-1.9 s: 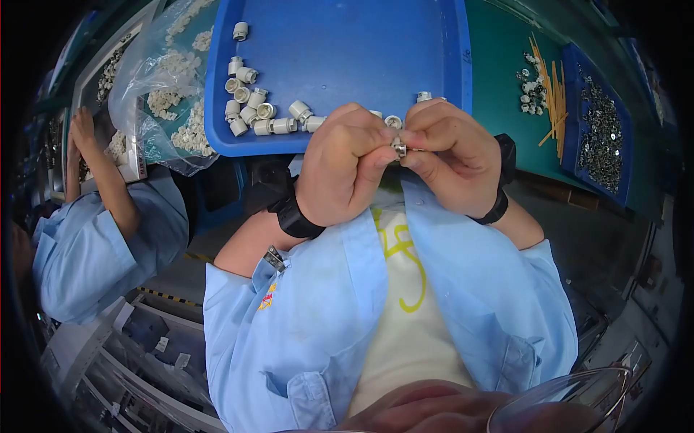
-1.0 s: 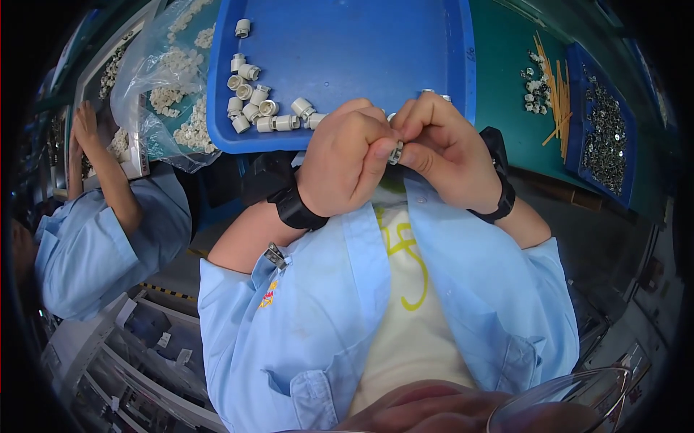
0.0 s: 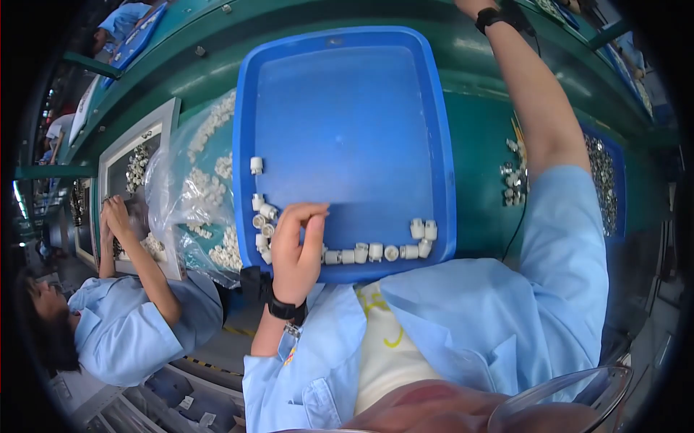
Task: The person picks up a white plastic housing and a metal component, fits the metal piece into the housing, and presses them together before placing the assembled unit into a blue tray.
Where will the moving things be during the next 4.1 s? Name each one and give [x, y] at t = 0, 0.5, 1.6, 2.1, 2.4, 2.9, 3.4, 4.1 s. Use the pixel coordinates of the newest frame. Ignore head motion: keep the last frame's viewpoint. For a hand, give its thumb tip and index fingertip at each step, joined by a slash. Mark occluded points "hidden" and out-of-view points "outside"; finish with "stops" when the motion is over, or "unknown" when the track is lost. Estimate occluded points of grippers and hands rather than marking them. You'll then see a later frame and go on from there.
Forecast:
white plastic housing with metal cap: [428, 92] [441, 13] hidden hidden hidden hidden hidden hidden
white plastic housing: hidden hidden [297, 238] [388, 256] [372, 257] [370, 260] [368, 264] [362, 263]
small metal component: hidden hidden [509, 150] [418, 246] [403, 245] [405, 248] [396, 253] [394, 252]
left hand: [316, 220]/[320, 208] [290, 224]/[285, 204] [311, 230]/[309, 209] [416, 258]/[412, 230] [396, 254]/[393, 231] [389, 255]/[394, 231] [389, 263]/[386, 243] [382, 260]/[386, 240]
right hand: outside [446, 9]/[449, 9] [508, 140]/[506, 138] [432, 248]/[431, 233] [417, 251]/[418, 250] [419, 253]/[421, 246] [408, 259]/[407, 251] [409, 259]/[407, 256]

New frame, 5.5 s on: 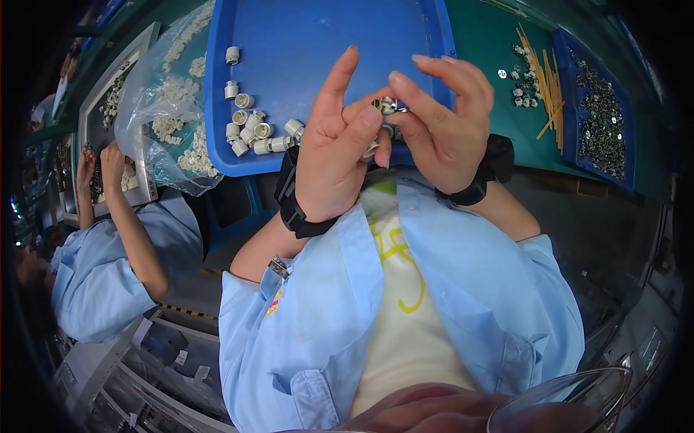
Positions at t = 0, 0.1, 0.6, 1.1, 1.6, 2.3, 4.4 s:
white plastic housing: [370, 149] [370, 150] [360, 115] [356, 114] [366, 136] [372, 132] [367, 137]
small metal component: [387, 105] [386, 107] [423, 101] [400, 122] [379, 137] [388, 131] [378, 138]
left hand: [371, 110]/[355, 61] [372, 111]/[357, 63] [377, 116]/[364, 81] [331, 95]/[365, 112] [358, 98]/[379, 125] [362, 109]/[374, 120] [353, 108]/[358, 125]
right hand: [403, 109]/[403, 71] [400, 113]/[396, 86] [427, 115]/[417, 90] [412, 133]/[397, 111] [397, 143]/[382, 125] [403, 141]/[396, 123] [396, 148]/[395, 133]

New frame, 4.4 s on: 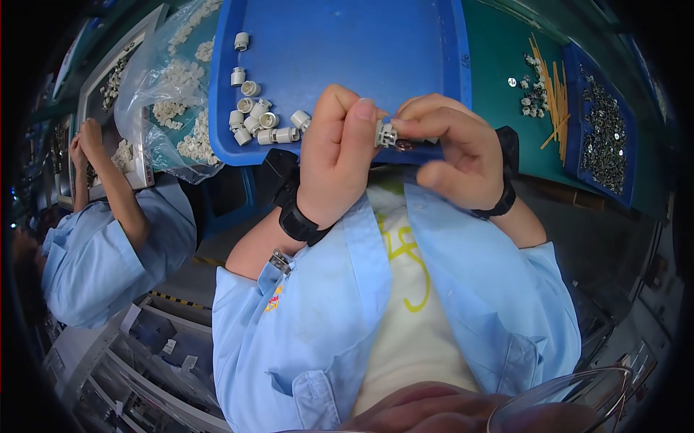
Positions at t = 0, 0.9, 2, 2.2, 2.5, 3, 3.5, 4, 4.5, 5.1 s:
white plastic housing: [383, 134] [393, 141] outside outside outside hidden hidden hidden hidden hidden
white plastic housing: [242, 41] [242, 41] [242, 41] [242, 41] [242, 41] [250, 42] [271, 34] [367, 126] [369, 138] [366, 148]
small metal component: hidden hidden hidden hidden hidden hidden [513, 78] [475, 99] [422, 154] [403, 139]
left hand: [369, 102]/[371, 121] [390, 122]/[380, 126] [278, 81]/[279, 77] [250, 84]/[248, 79] [258, 74]/[255, 55] [237, 51]/[243, 33] [274, 48]/[271, 32] [394, 130]/[397, 115] [405, 148]/[410, 131] [402, 154]/[403, 127]
right hand: [408, 147]/[409, 132] [398, 153]/[405, 135] outside outside outside [531, 63]/[528, 48] [525, 82]/[524, 68] [474, 109]/[457, 90] [412, 150]/[404, 137] [424, 147]/[421, 135]

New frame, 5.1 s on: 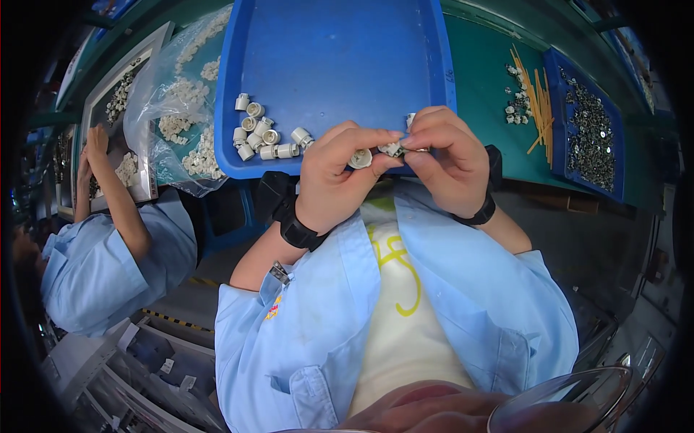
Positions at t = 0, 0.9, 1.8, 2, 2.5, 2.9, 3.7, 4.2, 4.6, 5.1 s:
white plastic housing: [360, 158] [359, 156] [365, 154] [373, 151] [380, 162] [378, 164] [376, 162] [378, 167] stops
small metal component: [394, 149] [397, 150] [402, 152] [410, 143] [398, 162] [397, 163] [399, 164] [399, 167] [402, 176] [403, 171]
left hand: [393, 164]/[393, 138] [391, 161]/[394, 134] [395, 170]/[379, 145] [389, 163]/[375, 136] [382, 174]/[385, 146] [392, 186]/[380, 148] [390, 181]/[380, 147] [395, 191]/[381, 154] [390, 190]/[389, 154] [390, 185]/[391, 151]
right hand: [413, 156]/[409, 144] [408, 158]/[409, 147] [414, 159]/[419, 142] [420, 149]/[428, 132] [408, 176]/[418, 163] [404, 176]/[412, 159] [405, 173]/[409, 153] [405, 180]/[408, 158] stops

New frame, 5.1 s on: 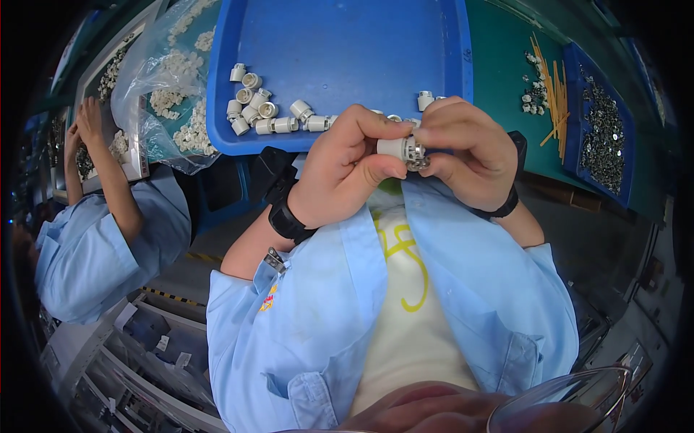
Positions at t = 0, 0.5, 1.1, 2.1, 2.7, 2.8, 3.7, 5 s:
white plastic housing: [393, 150] [393, 152] [387, 138] [384, 144] [386, 139] [385, 144] [395, 166] [403, 141]
small metal component: [415, 156] [414, 158] [416, 146] [402, 145] [404, 140] [404, 146] [400, 167] [413, 155]
left hand: [400, 170]/[402, 132] [401, 171]/[401, 136] [401, 165]/[387, 122] [385, 159]/[384, 129] [393, 158]/[385, 127] [394, 162]/[384, 133] [394, 184]/[396, 159] [396, 145]/[389, 92]
right hand: [418, 167]/[419, 142] [421, 163]/[420, 147] [420, 160]/[419, 128] [408, 161]/[409, 137] [420, 150]/[416, 133] [419, 151]/[414, 134] [412, 174]/[414, 151] [402, 177]/[395, 124]

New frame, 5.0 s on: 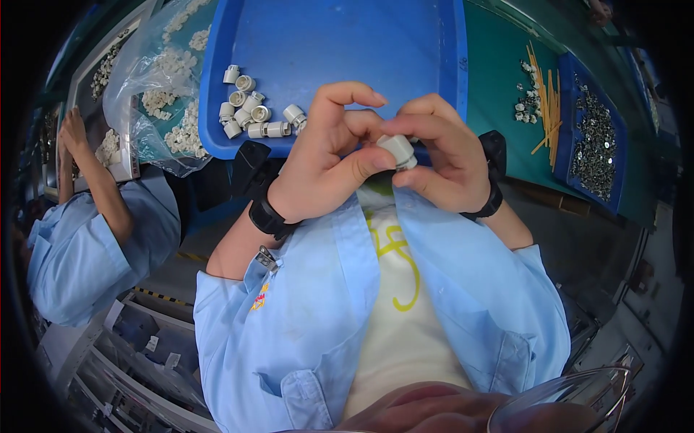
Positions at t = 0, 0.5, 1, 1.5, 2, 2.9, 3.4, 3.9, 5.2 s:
white plastic housing: [397, 150] [414, 166] [402, 164] [394, 154] [393, 147] [395, 130] [389, 132] [423, 144] [497, 182]
small metal component: [407, 165] [411, 183] [404, 182] [402, 172] [403, 164] [408, 144] [405, 141] [425, 161] [492, 177]
left hand: [390, 155]/[384, 102] [399, 179]/[416, 119] [389, 175]/[419, 116] [387, 171]/[401, 108] [388, 167]/[399, 105] [389, 147]/[385, 90] [386, 154]/[396, 103] [405, 153]/[416, 126] [394, 158]/[397, 148]
right hand: [394, 186]/[389, 133] [390, 181]/[411, 145] [384, 194]/[398, 146] [405, 200]/[385, 129] [402, 187]/[382, 118] [402, 162]/[386, 102] [401, 156]/[388, 101] [422, 175]/[427, 119] [490, 183]/[500, 174]

